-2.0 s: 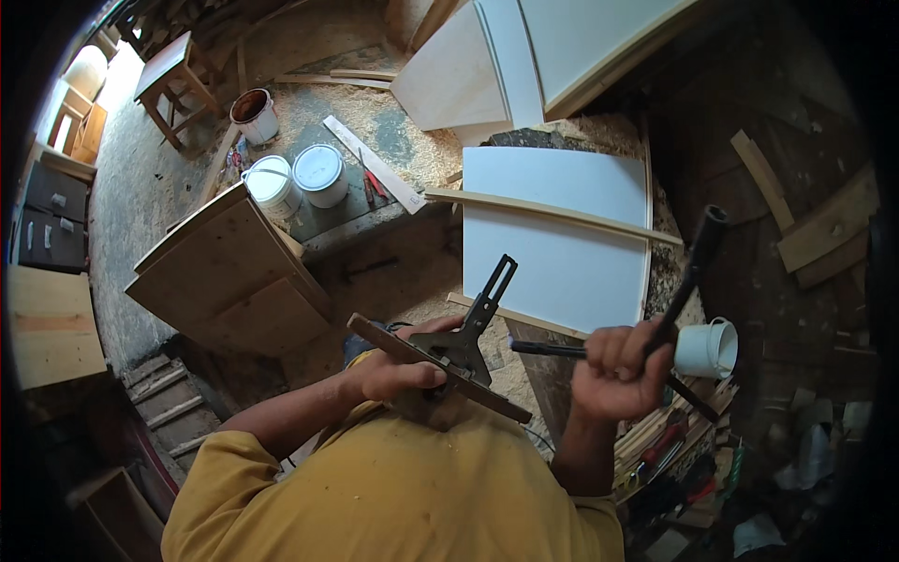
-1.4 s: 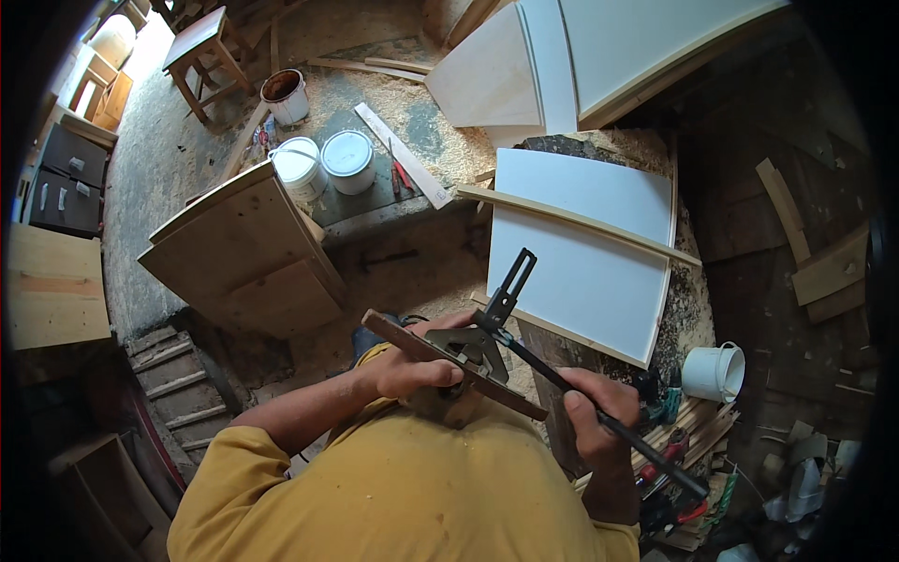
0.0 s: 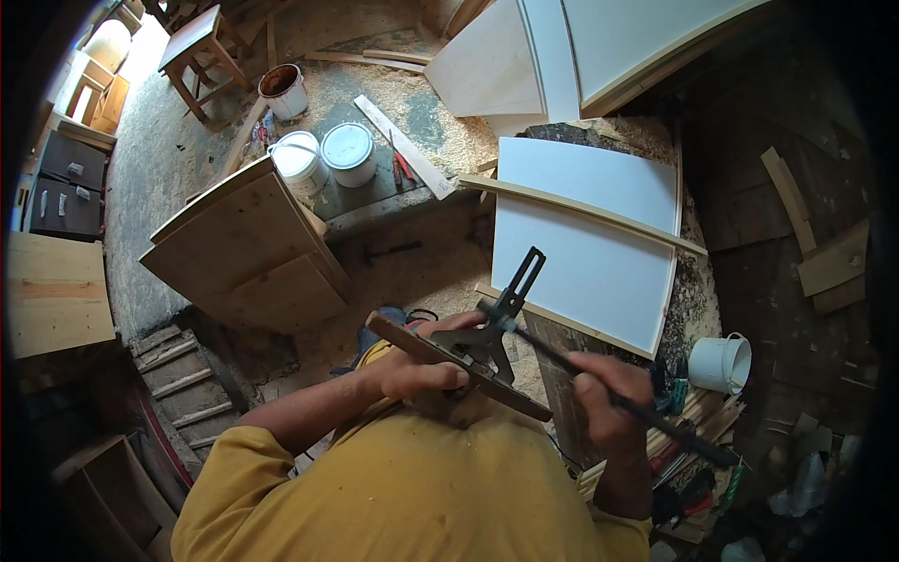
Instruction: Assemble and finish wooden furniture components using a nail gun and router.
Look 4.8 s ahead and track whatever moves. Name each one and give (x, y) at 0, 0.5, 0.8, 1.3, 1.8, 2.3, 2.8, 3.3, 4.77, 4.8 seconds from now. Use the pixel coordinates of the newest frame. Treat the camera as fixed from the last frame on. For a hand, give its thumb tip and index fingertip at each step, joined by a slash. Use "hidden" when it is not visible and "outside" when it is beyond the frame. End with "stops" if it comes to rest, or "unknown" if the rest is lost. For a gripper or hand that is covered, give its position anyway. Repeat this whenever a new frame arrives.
black T-handle socket wrench: (607, 391) (654, 361) (634, 355) (600, 354) (612, 346) (613, 352) (619, 332) (637, 368) (610, 374) (611, 376)
left hand: (458, 382)/(489, 320) (460, 388)/(489, 320) (460, 386)/(486, 316) (458, 379)/(487, 317) (463, 372)/(491, 314) (477, 374)/(494, 315) (478, 375)/(497, 317) (477, 378)/(495, 315) (477, 397)/(494, 328) (478, 397)/(494, 329)
right hand: (577, 382)/(575, 362) (673, 374)/(673, 331) (654, 372)/(652, 322) (622, 380)/(599, 340) (587, 337)/(620, 308) (595, 365)/(609, 343) (594, 349)/(600, 343) (616, 373)/(623, 350) (572, 379)/(599, 370) (574, 376)/(599, 367)

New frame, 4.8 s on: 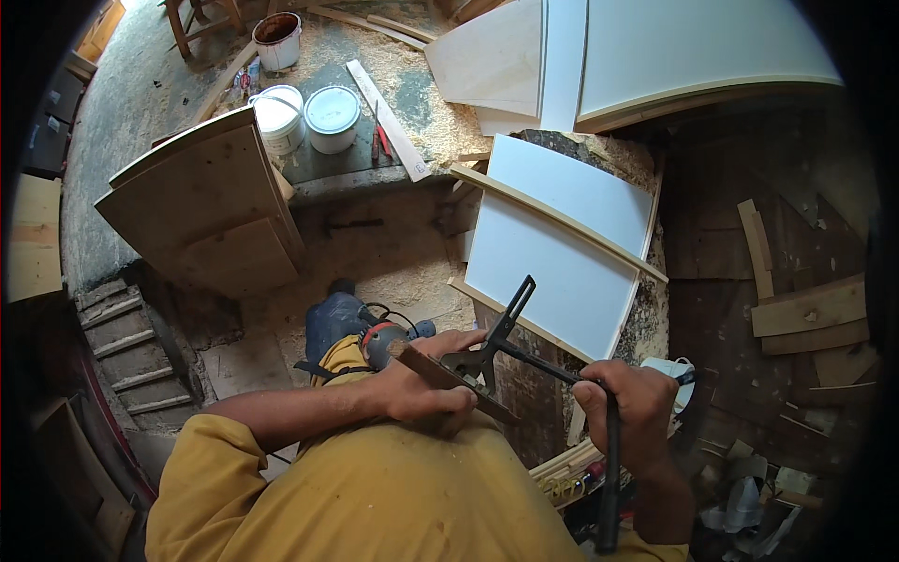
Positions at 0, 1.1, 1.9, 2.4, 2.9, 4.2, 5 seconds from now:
trim router with wooden guide fence: (428, 368) (440, 330) (467, 334) (591, 354) (607, 327) (631, 445) (654, 418)
black T-handle socket wrench: (604, 393) (655, 403) (606, 453) hidden hidden hidden hidden
long grooved wooden strip: (565, 219) (565, 219) (565, 219) (565, 219) (565, 219) (564, 255) (518, 220)
left hand: (463, 401)/(480, 333) (443, 320)/(456, 279) (452, 283)/(464, 286) (593, 312)/(592, 321) (610, 269)/(618, 284) (467, 249)/(449, 256) (385, 248)/(371, 254)
right hand: (572, 391)/(593, 384) (646, 394)/(657, 386) (609, 459)/(611, 455) (591, 459)/(588, 456) (577, 344)/(569, 317) (635, 454)/(643, 414) (656, 440)/(667, 395)

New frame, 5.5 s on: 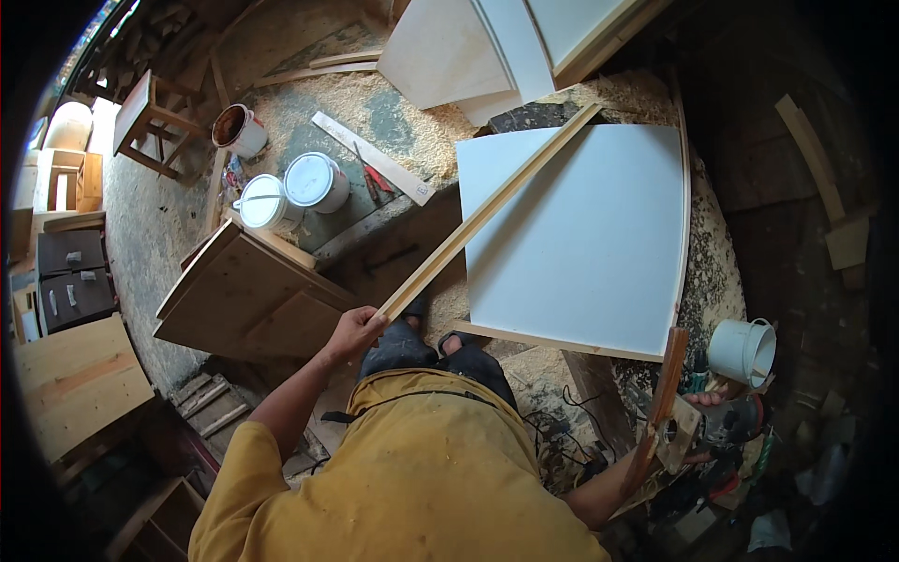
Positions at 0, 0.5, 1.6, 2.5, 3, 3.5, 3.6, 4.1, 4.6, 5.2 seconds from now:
trim router with wooden guide fence: (700, 426) (702, 399) (536, 368) (447, 274) (373, 224) (359, 213) (353, 212) (346, 196) (349, 195) (349, 204)
long grooved wooden strip: (485, 211) (439, 215) (362, 251) (365, 257) (378, 253) (375, 244) stops
left hand: (386, 316)/(385, 327) (371, 348)/(374, 353) (347, 287)/(348, 267) (339, 249)/(338, 248) (337, 340)/(347, 341) (331, 316)/(334, 336) (329, 312)/(332, 334) (319, 288)/(323, 317) (323, 287)/(324, 315) (330, 295)/(335, 322)
right hand: (709, 453)/(718, 397) (725, 395)/(727, 371) (470, 377)/(530, 341) (398, 308)/(444, 254) (352, 233)/(372, 222) (338, 214)/(356, 211) (332, 212)/(350, 210) (322, 202)/(345, 199) (325, 202)/(346, 199) (325, 213)/(347, 208)

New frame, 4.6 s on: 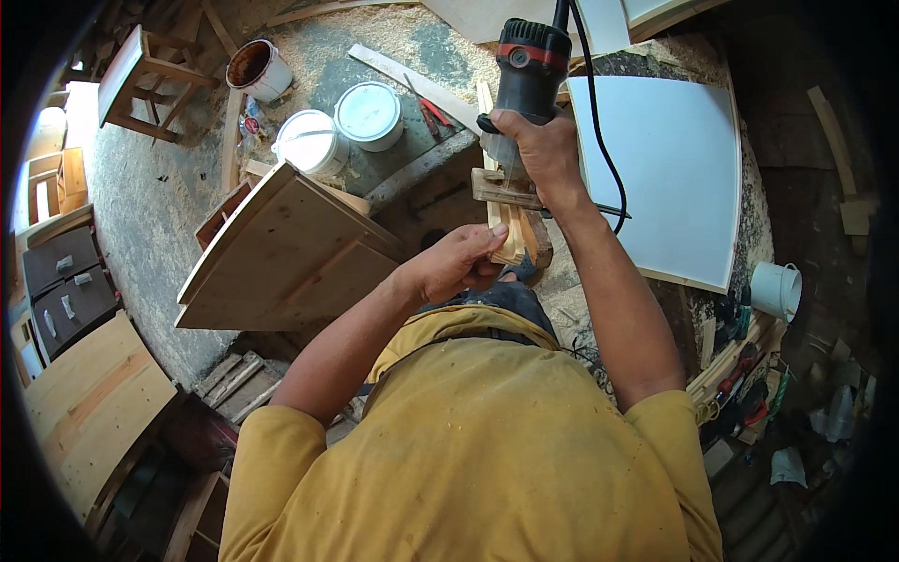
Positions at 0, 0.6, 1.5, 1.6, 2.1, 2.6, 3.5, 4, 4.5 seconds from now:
trim router with wooden guide fence: (523, 115) (522, 125) (529, 182) (529, 181) (523, 181) (562, 153) (537, 170) (538, 151) (535, 120)
long grooved wooden strip: (493, 169) (493, 173) (487, 174) (488, 173) (485, 174) (480, 191) (485, 183) (486, 173) (495, 168)
left hand: (503, 221)/(498, 255) (505, 231)/(506, 263) (514, 288)/(509, 299) (515, 292)/(512, 299) (514, 299)/(516, 303) (495, 303)/(494, 305) (496, 287)/(511, 290) (492, 250)/(514, 281) (491, 215)/(518, 242)
right hand: (497, 119)/(507, 119) (495, 133)/(508, 130) (497, 205)/(522, 176) (497, 207)/(523, 175) (500, 201)/(517, 179) (546, 153)/(554, 144) (518, 180)/(527, 173) (516, 155)/(522, 151) (511, 125)/(519, 122)

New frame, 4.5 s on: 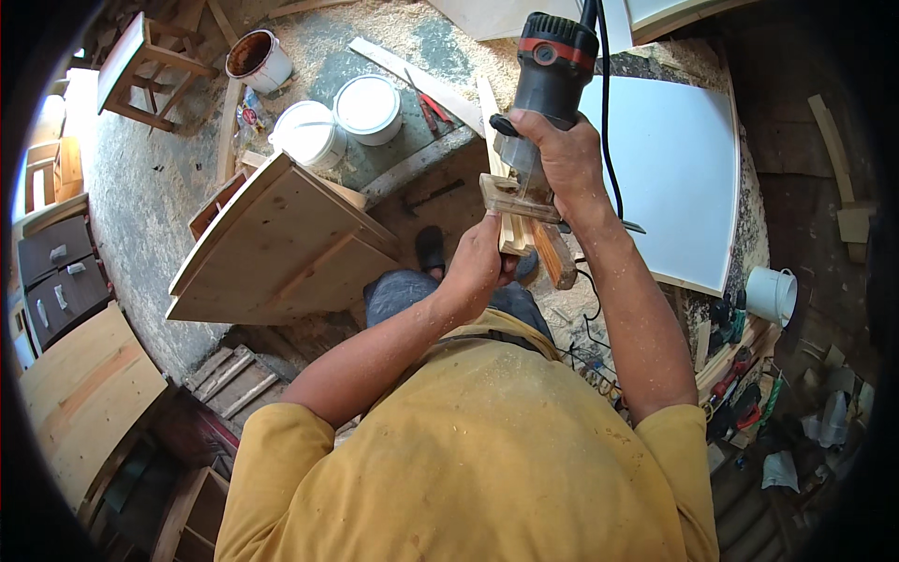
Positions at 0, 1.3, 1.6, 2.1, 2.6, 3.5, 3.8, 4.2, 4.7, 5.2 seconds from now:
trim router with wooden guide fence: (541, 115) (545, 103) (542, 102) (544, 104) (533, 135) (596, 205) (688, 278) (712, 359) (707, 364) (699, 352)
long grooved wooden strip: (497, 162) (500, 153) (498, 152) (499, 153) (490, 169) (463, 169) (449, 122) (589, 143) (693, 174) (711, 186)
left hand: (491, 209)/(518, 237) (498, 195)/(520, 217) (498, 193)/(519, 214) (497, 194)/(520, 216) (480, 226)/(506, 248) (452, 279)/(452, 287) (375, 296)/(369, 307) (461, 258)/(446, 252) (638, 201)/(633, 174) (752, 338)/(734, 337)
right hand: (516, 119)/(524, 117) (515, 107)/(528, 105) (514, 106)/(528, 104) (515, 108)/(529, 107) (510, 131)/(517, 135) (585, 213)/(586, 199) (674, 294)/(676, 273) (698, 363)/(704, 351) (692, 368)/(701, 355) (686, 363)/(697, 343)

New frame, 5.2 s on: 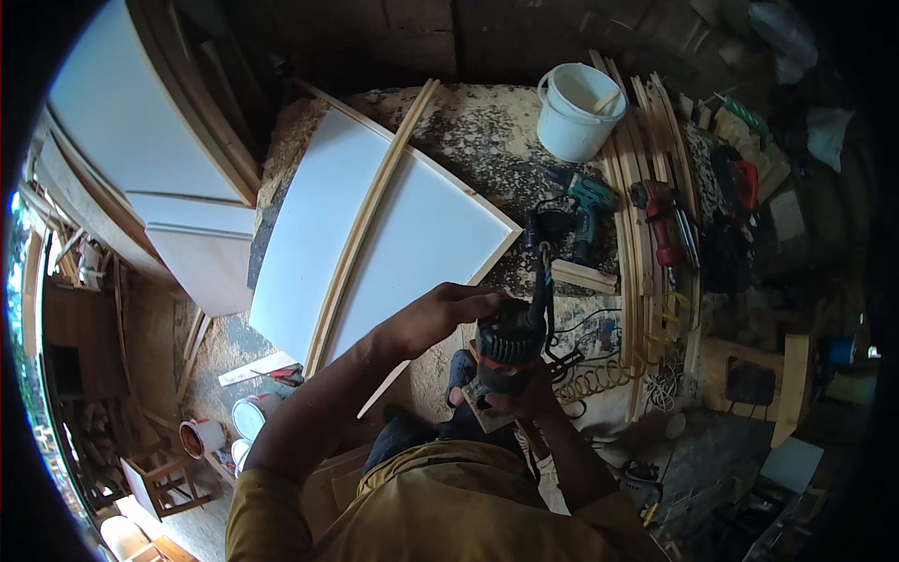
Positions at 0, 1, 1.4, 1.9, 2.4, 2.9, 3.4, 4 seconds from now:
trim router with wooden guide fence: (506, 358) (454, 380) (350, 451) (369, 390) (426, 350) (452, 387) (450, 428) (407, 462)
black T-handle socket wrench: hidden hidden hidden hidden hidden hidden (706, 250) (582, 322)
left hand: (498, 296)/(509, 302) (367, 444)/(415, 448) (308, 403)/(357, 404) (319, 381)/(360, 335) (413, 375)/(415, 319) (466, 419)/(441, 358) (460, 480)/(453, 409) (403, 512)/(402, 434)
right hand: (489, 399)/(496, 353) (396, 392)/(423, 332) (342, 468)/(330, 431) (468, 446)/(475, 421) (692, 231)/(688, 207) (693, 207)/(688, 189) (706, 229)/(696, 221) (577, 334)/(569, 318)

